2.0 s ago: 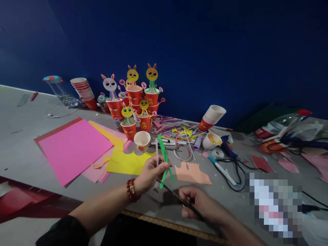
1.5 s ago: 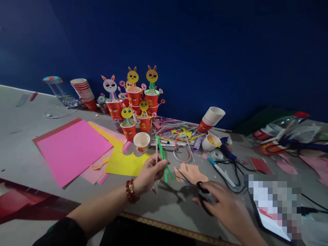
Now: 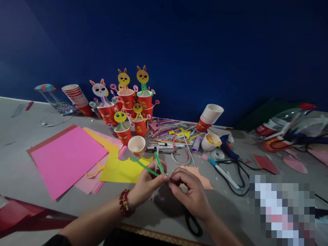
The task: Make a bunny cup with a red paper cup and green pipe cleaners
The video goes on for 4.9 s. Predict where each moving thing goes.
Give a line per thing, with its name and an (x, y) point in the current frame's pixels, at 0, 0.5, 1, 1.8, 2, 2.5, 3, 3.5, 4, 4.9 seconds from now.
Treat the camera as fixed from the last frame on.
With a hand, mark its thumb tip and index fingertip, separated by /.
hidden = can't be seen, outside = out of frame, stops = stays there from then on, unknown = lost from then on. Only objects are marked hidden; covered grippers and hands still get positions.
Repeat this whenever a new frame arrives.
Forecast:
bunch of green and white straws: (160, 171) (163, 173) (165, 175) (158, 169) (156, 168) (161, 170) (164, 175) (165, 173) (158, 172) (161, 173)
left hand: (169, 175)/(163, 176) (170, 174)/(163, 177) (170, 175)/(165, 180) (164, 166)/(161, 170) (160, 163)/(156, 166) (166, 170)/(160, 172) (169, 176)/(164, 179) (170, 175)/(164, 178) (165, 170)/(163, 175) (169, 174)/(170, 174)
right hand: (171, 182)/(173, 188) (171, 180)/(173, 187) (172, 182)/(177, 191) (181, 193)/(182, 203) (182, 180)/(184, 191) (172, 176)/(171, 182) (172, 180)/(172, 186) (172, 181)/(174, 187) (182, 173)/(185, 182) (172, 182)/(176, 186)

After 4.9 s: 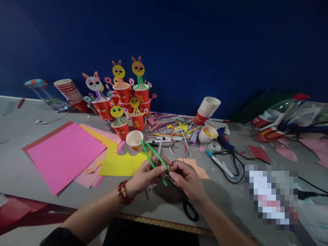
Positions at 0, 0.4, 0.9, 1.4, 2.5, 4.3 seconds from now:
left hand: (167, 165)/(168, 166) (168, 166)/(165, 170) (169, 164)/(164, 168) (169, 164)/(163, 167) (168, 167)/(163, 171) (167, 165)/(166, 168)
right hand: (170, 173)/(174, 176) (170, 173)/(175, 180) (169, 174)/(175, 179) (169, 172)/(174, 179) (172, 171)/(174, 180) (235, 218)/(227, 211)

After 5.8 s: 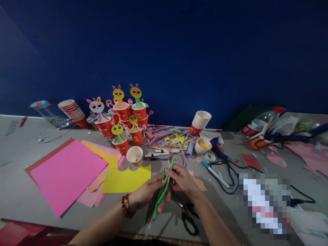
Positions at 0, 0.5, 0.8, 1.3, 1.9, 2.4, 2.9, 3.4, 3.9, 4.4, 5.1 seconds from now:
bunch of green and white straws: (163, 190) (161, 187) (161, 187) (161, 189) (161, 189) (161, 190) (161, 190) (159, 193) (159, 193) (159, 191) (155, 187)
left hand: (167, 180)/(171, 184) (165, 174)/(170, 175) (164, 174)/(169, 176) (165, 176)/(169, 180) (166, 176)/(168, 180) (165, 177)/(169, 184) (167, 177)/(168, 184) (167, 178)/(167, 185) (167, 177)/(168, 184) (165, 174)/(166, 181) (162, 172)/(163, 178)
right hand: (165, 169)/(163, 171) (164, 171)/(157, 168) (161, 175)/(155, 166) (162, 172)/(157, 170) (164, 171)/(155, 170) (162, 171)/(156, 174) (161, 172)/(155, 174) (162, 171)/(155, 175) (163, 169)/(156, 173) (190, 165)/(187, 164) (220, 158)/(216, 156)

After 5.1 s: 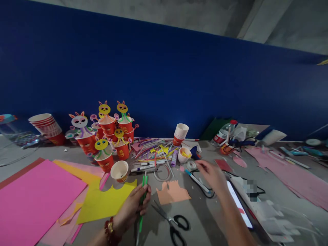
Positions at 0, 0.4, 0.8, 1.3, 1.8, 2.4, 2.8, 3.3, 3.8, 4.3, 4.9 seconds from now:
roll of clear tape: (191, 165) (191, 166) (196, 174) (162, 200) (160, 201) (157, 202) (150, 195) (155, 198) (154, 196) (155, 197) (154, 192)
left hand: (149, 185)/(150, 192) (150, 185)/(151, 193) (152, 188)/(154, 196) (151, 194)/(159, 195) (153, 193)/(159, 201) (151, 192)/(155, 200) (146, 186)/(150, 193) (150, 190)/(153, 197) (148, 188)/(151, 194) (150, 188)/(153, 195) (147, 186)/(150, 192)
right hand: (198, 164)/(195, 163) (193, 167)/(191, 167) (196, 176)/(197, 177) (170, 205)/(167, 206) (172, 201)/(165, 195) (169, 196)/(168, 203) (176, 198)/(173, 198) (167, 194)/(163, 197) (165, 193)/(159, 189) (165, 193)/(164, 199) (172, 204)/(172, 207)

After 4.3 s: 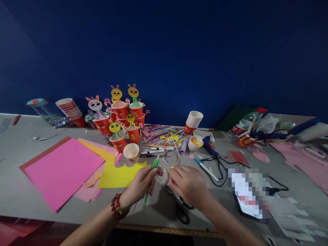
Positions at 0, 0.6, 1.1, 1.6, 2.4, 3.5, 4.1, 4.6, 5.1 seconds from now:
bunch of green and white straws: (151, 179) (151, 178) (155, 186) (153, 183) (147, 178) (153, 183) stops
roll of clear tape: (162, 176) (161, 172) (170, 180) (169, 178) (171, 190) (172, 181) stops
left hand: (158, 168)/(160, 174) (156, 166)/(158, 172) (161, 179)/(168, 181) (159, 177)/(167, 181) (152, 167)/(157, 172) (159, 170)/(161, 177) (161, 170)/(161, 178) stops
right hand: (172, 174)/(171, 179) (179, 184)/(179, 186) (179, 179)/(177, 182) (173, 175)/(170, 176) (166, 171)/(167, 180) (165, 170)/(168, 176) (162, 167)/(165, 173) (161, 167)/(165, 173) (160, 167)/(165, 171)

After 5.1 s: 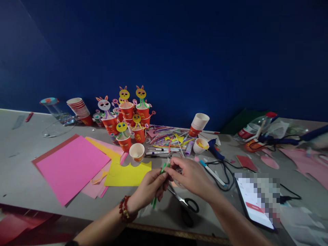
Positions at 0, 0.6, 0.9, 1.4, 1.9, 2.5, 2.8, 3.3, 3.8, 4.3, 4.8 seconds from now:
bunch of green and white straws: (160, 182) (158, 186) (158, 186) (159, 187) (158, 189) (158, 188) (159, 188) (158, 188) (158, 189) (158, 191) (158, 188)
roll of clear tape: (177, 182) (180, 184) (179, 184) (179, 178) (179, 178) (180, 181) (180, 181) (181, 188) (180, 188) (179, 184) (176, 182)
left hand: (168, 171)/(168, 181) (168, 176)/(170, 185) (169, 177)/(169, 187) (171, 178)/(171, 188) (172, 180)/(172, 192) (169, 179)/(170, 190) (168, 179)/(169, 191) (167, 181)/(168, 194) (166, 185)/(167, 199) (166, 187)/(166, 199) (168, 181)/(171, 196)
right hand: (167, 167)/(172, 172) (166, 171)/(172, 174) (166, 172)/(170, 174) (168, 172)/(169, 169) (167, 175)/(168, 174) (171, 178)/(170, 172) (173, 180)/(171, 175) (174, 174)/(171, 178) (173, 172)/(169, 177) stops

